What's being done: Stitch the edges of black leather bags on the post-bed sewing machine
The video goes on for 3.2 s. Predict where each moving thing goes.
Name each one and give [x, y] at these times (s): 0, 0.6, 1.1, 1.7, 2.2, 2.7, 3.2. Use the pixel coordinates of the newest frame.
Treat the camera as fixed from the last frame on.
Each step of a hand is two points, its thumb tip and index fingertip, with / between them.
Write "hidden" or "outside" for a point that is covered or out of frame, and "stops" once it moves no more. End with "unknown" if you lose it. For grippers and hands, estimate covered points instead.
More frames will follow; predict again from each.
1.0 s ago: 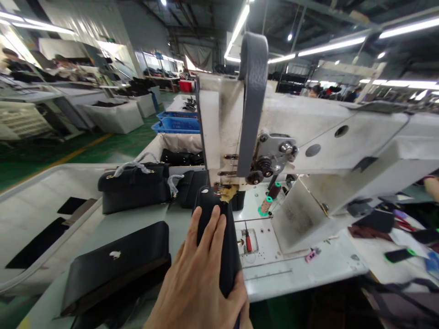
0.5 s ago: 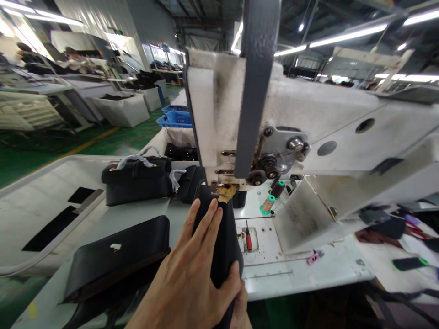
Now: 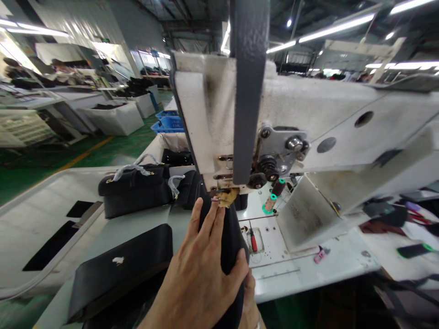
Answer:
black leather bag: [225, 247] [224, 242] [219, 238] [221, 229] [222, 223] [222, 218] [215, 221]
left hand: [237, 248]/[224, 207] [236, 227]/[227, 201] [234, 215]/[231, 201] [232, 236]/[221, 205] [230, 223]/[223, 201] [233, 212]/[226, 198] [233, 207]/[228, 197]

